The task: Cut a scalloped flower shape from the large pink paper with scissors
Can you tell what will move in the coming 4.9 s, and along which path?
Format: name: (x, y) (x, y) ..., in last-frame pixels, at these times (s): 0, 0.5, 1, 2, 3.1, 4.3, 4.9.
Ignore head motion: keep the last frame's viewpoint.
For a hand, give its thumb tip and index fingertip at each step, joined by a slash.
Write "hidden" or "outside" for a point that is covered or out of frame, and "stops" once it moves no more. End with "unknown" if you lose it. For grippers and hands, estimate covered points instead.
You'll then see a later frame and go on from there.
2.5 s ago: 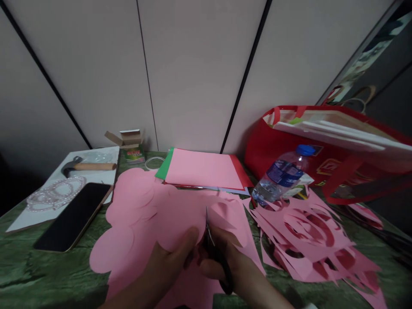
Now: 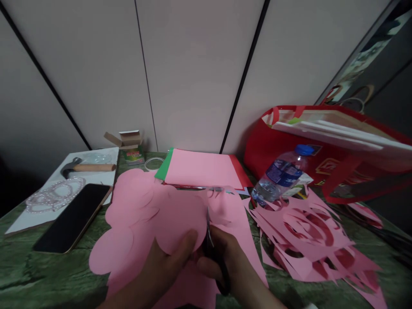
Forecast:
black-handled scissors: (210, 242) (211, 241) (211, 242) (211, 242) (213, 239) (233, 217) (256, 213)
pink paper circle: (181, 223) (181, 222) (181, 220) (179, 214) (185, 216) hidden hidden
partly cut pink paper sheet: (191, 279) (192, 280) (191, 276) (191, 269) (191, 267) (195, 234) (209, 218)
left hand: (193, 230)/(193, 242) (196, 231)/(190, 253) (192, 230)/(184, 254) (184, 221)/(176, 253) (188, 221)/(178, 251) (182, 211)/(184, 209) (182, 211)/(193, 206)
right hand: (197, 272)/(199, 254) (197, 266)/(202, 254) (193, 269)/(203, 258) (192, 268)/(205, 259) (195, 261)/(205, 253) (220, 212)/(224, 209) (241, 204)/(253, 202)

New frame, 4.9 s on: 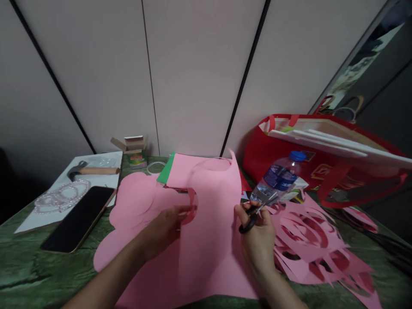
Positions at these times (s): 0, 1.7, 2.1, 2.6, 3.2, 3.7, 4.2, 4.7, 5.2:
black-handled scissors: (254, 215) (230, 241) (202, 245) (203, 245) (208, 238) (211, 238) stops
partly cut pink paper sheet: (209, 219) (185, 193) (183, 197) (187, 201) (187, 204) (184, 206) stops
left hand: (184, 211)/(195, 208) (183, 206)/(183, 201) (186, 207)/(185, 208) (189, 210)/(191, 206) (192, 218)/(192, 219) (193, 222)/(188, 207) (193, 225)/(186, 207) (192, 223)/(187, 211) (192, 223)/(191, 216)
right hand: (239, 206)/(250, 204) (198, 256)/(199, 247) (184, 262)/(191, 250) (184, 271)/(191, 248) (194, 241)/(197, 247) (197, 245)/(196, 229) (197, 251)/(195, 227) (195, 250)/(195, 232) (195, 246)/(197, 237)

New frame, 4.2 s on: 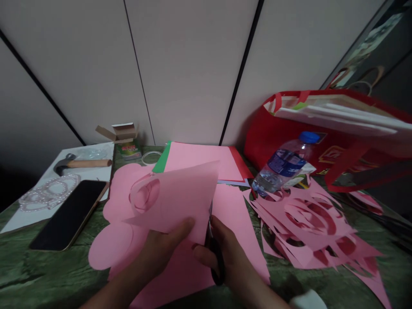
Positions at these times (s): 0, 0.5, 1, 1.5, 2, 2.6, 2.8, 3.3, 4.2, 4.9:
left hand: (190, 219)/(182, 199) (189, 217)/(184, 203) (189, 217)/(189, 209) (191, 216)/(192, 217) (192, 218)/(187, 204) (191, 218)/(190, 207) (190, 218)/(188, 209) (187, 214)/(188, 209) (194, 220)/(195, 205) (192, 220)/(190, 207)
right hand: (194, 252)/(192, 222) (193, 248)/(193, 227) (192, 243)/(195, 231) (195, 239)/(199, 236) (196, 246)/(200, 226) (194, 247)/(197, 227) (194, 244)/(196, 228) (191, 245)/(198, 235) (191, 254)/(202, 239) (190, 249)/(199, 238)

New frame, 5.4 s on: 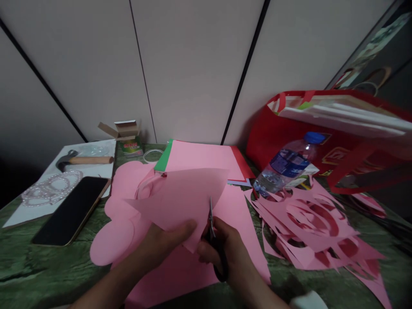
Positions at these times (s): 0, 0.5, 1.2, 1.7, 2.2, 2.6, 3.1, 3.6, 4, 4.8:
black-handled scissors: (212, 233) (212, 233) (211, 233) (212, 233) (212, 232) (212, 231) (212, 234) (215, 232) (212, 235) (201, 236)
left hand: (194, 219)/(196, 217) (193, 219)/(196, 222) (192, 213)/(190, 204) (195, 216)/(192, 202) (194, 215)/(191, 205) (191, 217)/(190, 208) (189, 218)/(190, 210) (195, 267)/(203, 224) (198, 215)/(205, 240) (188, 206)/(186, 223)
right hand: (190, 245)/(201, 237) (192, 246)/(203, 239) (190, 247)/(201, 234) (191, 247)/(201, 226) (191, 244)/(200, 232) (191, 245)/(201, 236) (190, 249)/(201, 238) (194, 240)/(205, 236) (187, 245)/(199, 240) (192, 240)/(188, 241)

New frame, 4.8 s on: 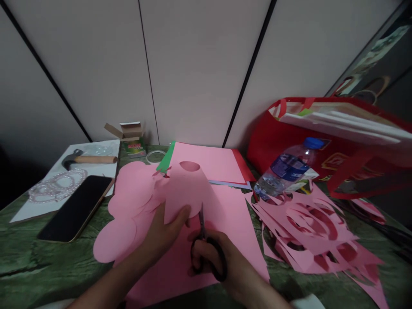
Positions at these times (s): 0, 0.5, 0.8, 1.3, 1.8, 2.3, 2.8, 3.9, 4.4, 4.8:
black-handled scissors: (203, 235) (207, 228) (208, 228) (211, 229) (214, 228) (214, 228) (214, 230) (214, 230) stops
partly cut pink paper sheet: (187, 193) (188, 191) (188, 191) (192, 197) (191, 199) (191, 199) (190, 201) (190, 200) (191, 200) (194, 200)
left hand: (190, 206)/(189, 222) (192, 209)/(197, 220) (191, 208)/(192, 216) (197, 214)/(194, 230) (198, 216)/(196, 231) (198, 217)/(196, 234) (197, 217)/(194, 234) (197, 217)/(190, 238) (197, 216)/(188, 239) (189, 211)/(184, 225)
right hand: (194, 238)/(190, 239) (206, 223)/(196, 229) (204, 228)/(193, 228) (199, 231)/(197, 235) (198, 234)/(202, 239) (198, 233)/(204, 238) (198, 234)/(205, 242) (200, 233)/(204, 242) (199, 235)/(204, 242) (208, 235)/(204, 246)

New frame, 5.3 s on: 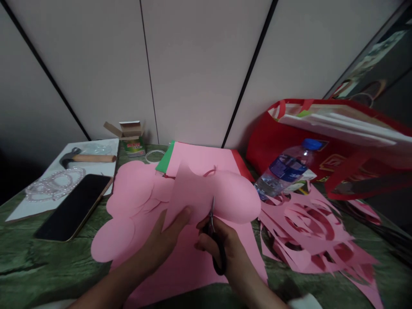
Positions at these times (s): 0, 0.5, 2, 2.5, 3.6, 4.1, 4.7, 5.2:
black-handled scissors: (212, 228) (213, 228) (214, 230) (215, 230) (212, 237) stops
partly cut pink paper sheet: (203, 196) (203, 198) (203, 197) (203, 197) (201, 203) stops
left hand: (190, 206)/(192, 209) (188, 207)/(182, 205) (189, 205)/(187, 213) (190, 203)/(188, 209) (199, 219)/(200, 236) (198, 219)/(197, 229) (198, 218)/(201, 235) (199, 218)/(200, 237)
right hand: (197, 233)/(200, 232) (199, 235)/(202, 236) (199, 236)/(205, 240) (199, 238)/(206, 240) (193, 260)/(202, 243) (194, 253)/(202, 244) (196, 248)/(203, 244) (195, 247)/(203, 246)

